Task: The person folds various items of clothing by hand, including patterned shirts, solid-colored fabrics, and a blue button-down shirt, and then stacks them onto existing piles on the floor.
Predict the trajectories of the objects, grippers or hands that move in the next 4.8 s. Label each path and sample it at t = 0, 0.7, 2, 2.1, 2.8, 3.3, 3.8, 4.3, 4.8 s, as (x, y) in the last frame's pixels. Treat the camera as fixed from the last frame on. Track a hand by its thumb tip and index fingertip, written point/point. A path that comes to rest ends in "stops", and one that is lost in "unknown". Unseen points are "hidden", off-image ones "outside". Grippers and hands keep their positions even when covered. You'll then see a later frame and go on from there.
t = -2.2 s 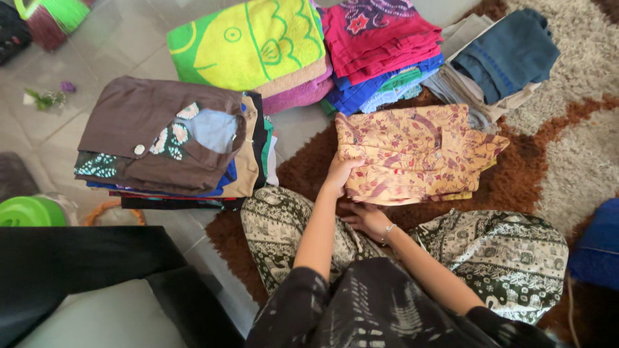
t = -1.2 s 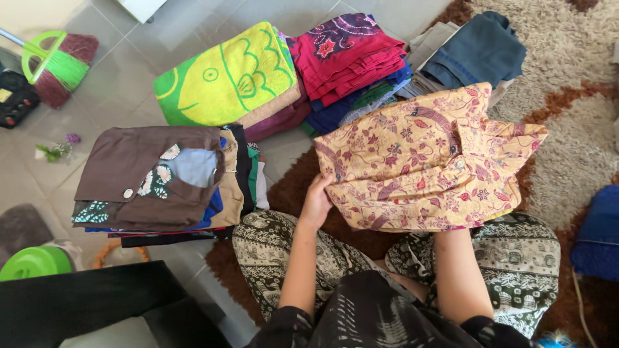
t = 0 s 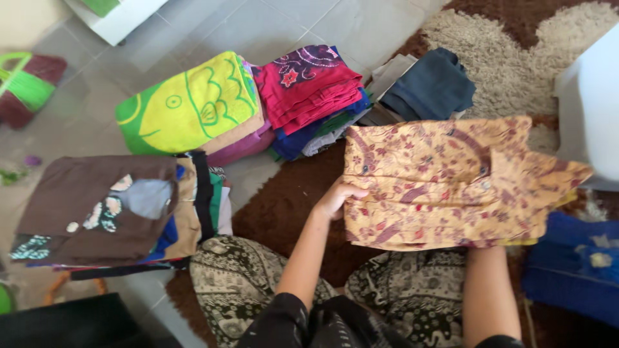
peach floral shirt bundle: (450, 184) (366, 195) (430, 190) stops
brown shirt with floral trim: (97, 209) (97, 209) (128, 189) (180, 175) (340, 190) (335, 192) stops
blue and tan shirt bundle: (166, 240) (166, 240) (166, 240) (166, 240) (166, 240) (166, 240) (166, 240) (128, 201) (107, 205)
left hand: (364, 192)/(373, 173) (298, 199)/(291, 194) (115, 179)/(113, 152) (170, 165)/(166, 116) (296, 193)/(286, 185) (332, 193)/(323, 172) (96, 178)/(75, 180) (101, 198)/(70, 207) (84, 196)/(78, 203)
right hand: (516, 179)/(499, 171) (425, 172)/(415, 181) (236, 216)/(239, 204) (278, 187)/(268, 181) (376, 181)/(389, 168) (328, 200)/(330, 180) (332, 200)/(335, 179) (337, 199)/(340, 178) (337, 200)/(341, 179)

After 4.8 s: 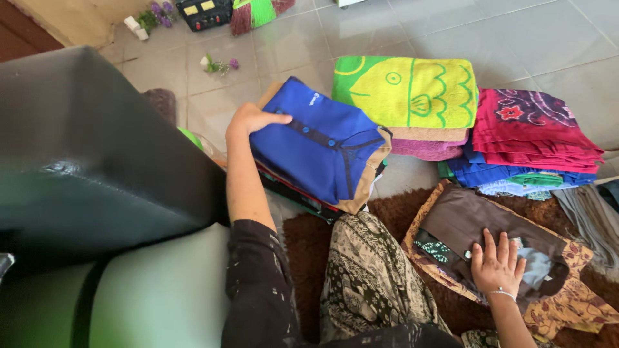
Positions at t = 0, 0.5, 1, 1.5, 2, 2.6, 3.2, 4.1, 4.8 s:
blue and tan shirt bundle: (321, 140) (322, 142) (484, 113) (457, 92) (398, 86) (406, 89) stops
red embroidered garment: hidden hidden (297, 142) (297, 142) (297, 142) (319, 133) (444, 229) (534, 246) (547, 256)
left hand: (285, 120)/(267, 121) (292, 119)/(289, 111) (469, 60)/(468, 38) (394, 80)/(387, 64) (350, 100)/(335, 85) (295, 122)/(286, 114) (429, 189)/(444, 194) (440, 215)/(446, 210) (441, 214)/(422, 192)
right hand: (475, 248)/(488, 230) (474, 245)/(486, 228) (377, 191)/(367, 171) (513, 93)/(484, 79) (463, 88)/(446, 82) (366, 159)/(368, 158) (489, 192)/(442, 175) (527, 261)/(537, 249) (461, 234)/(479, 215)

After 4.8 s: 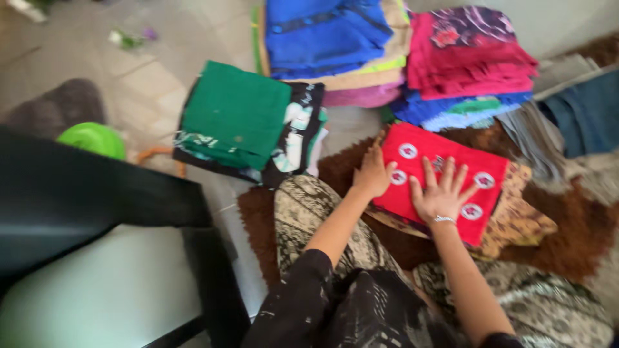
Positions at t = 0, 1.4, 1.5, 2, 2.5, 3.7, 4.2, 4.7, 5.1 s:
green shirt with white batik pattern: (235, 114) (457, 97) (511, 120) (480, 156) (437, 171) (462, 191) (466, 191) (459, 184) (459, 184)
left hand: (394, 161)/(373, 141) (412, 110)/(418, 61) (434, 122)/(446, 88) (427, 153)/(456, 155) (393, 170)/(401, 170) (382, 174)/(386, 153) (385, 156)/(378, 150) (432, 172)/(426, 145) (412, 171)/(398, 141)
right hand: (411, 179)/(427, 156) (450, 176)/(430, 149) (509, 194)/(480, 159) (431, 203)/(458, 158) (410, 191)/(453, 161) (539, 215)/(530, 205) (521, 208)/(530, 201) (435, 176)/(453, 155) (431, 177)/(448, 158)

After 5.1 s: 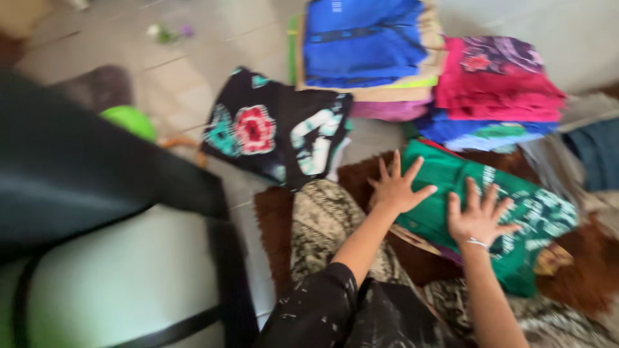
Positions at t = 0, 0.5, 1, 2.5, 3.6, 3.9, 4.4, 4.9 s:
black tie-dye flower shirt: (276, 129) (276, 129) (280, 120) (485, 208) (463, 201) stops
yellow and maroon tie-dye garment: hidden hidden hidden (271, 124) (271, 124) (284, 129) (275, 117) (538, 155)
left hand: (433, 188)/(421, 156) (263, 93)/(239, 79) (259, 92)/(254, 75) (428, 169)/(413, 148) (328, 129)/(315, 116) (247, 109)/(232, 104) (271, 90)/(263, 74) (502, 108)/(500, 63)
right hand: (451, 196)/(470, 179) (348, 154)/(353, 140) (339, 157)/(343, 144) (541, 220)/(580, 203) (462, 182)/(481, 172) (404, 181)/(418, 162) (413, 196)/(430, 174) (601, 223)/(557, 162)

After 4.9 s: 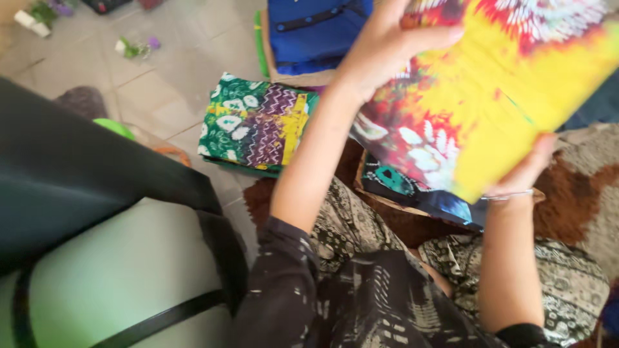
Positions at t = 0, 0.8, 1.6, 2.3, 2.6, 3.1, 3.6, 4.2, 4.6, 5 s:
yellow and maroon tie-dye garment: (488, 87) (443, 149) (446, 146) (446, 146) (446, 146) (446, 146) (446, 146) hidden hidden hidden
green, purple and yellow tie-dye garment: (256, 124) (256, 124) (256, 124) (256, 124) (269, 125) (263, 100) (467, 85) (452, 150) stops
left hand: (450, 45)/(443, 12) (406, 125)/(390, 105) (436, 146)/(427, 123) (240, 113)/(224, 106) (231, 118)/(222, 121) (258, 81)/(254, 52) (458, 46)/outside (418, 123)/(409, 104) (451, 123)/(450, 97) (434, 133)/(415, 110)
right hand: (550, 136)/(509, 98) (489, 166)/(491, 145) (441, 148)/(451, 130) (447, 142)/(458, 128) (447, 143)/(461, 132) (443, 141)/(453, 127) (495, 125)/(489, 103) (494, 168)/(503, 147) (463, 134)/(479, 112) (442, 139)/(455, 126)

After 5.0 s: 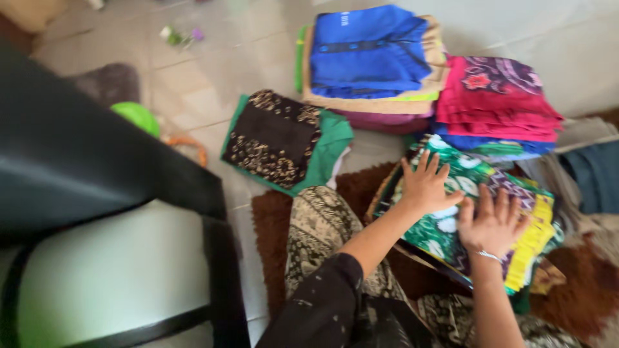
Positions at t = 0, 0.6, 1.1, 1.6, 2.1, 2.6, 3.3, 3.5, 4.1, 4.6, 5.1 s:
black garment with gold pattern: (273, 138) (286, 136) (284, 134) (451, 131) (537, 214) (477, 212) (473, 204) stops
plain green buttoned shirt: (329, 147) (329, 147) (329, 147) (329, 147) (329, 147) (329, 147) (329, 147) (329, 147) (300, 149) (303, 143) (424, 127)
left hand: (458, 191)/(444, 161) (253, 125)/(236, 117) (270, 119)/(265, 107) (459, 137)/(444, 88) (512, 179)/(507, 169) (455, 186)/(434, 151) (464, 185)/(455, 162) (440, 161)/(435, 148) (249, 138)/(234, 136) (260, 123)/(256, 112) (458, 60)/(445, 31)
right hand: (467, 200)/(483, 189) (484, 208)/(496, 194) (486, 213)/(497, 200) (450, 204)/(491, 170) (585, 249)/(578, 215) (517, 233)/(536, 208) (468, 193)/(477, 179) (471, 192)/(480, 182) (488, 202)/(497, 188) (487, 202)/(495, 188) (387, 228)/(379, 217)

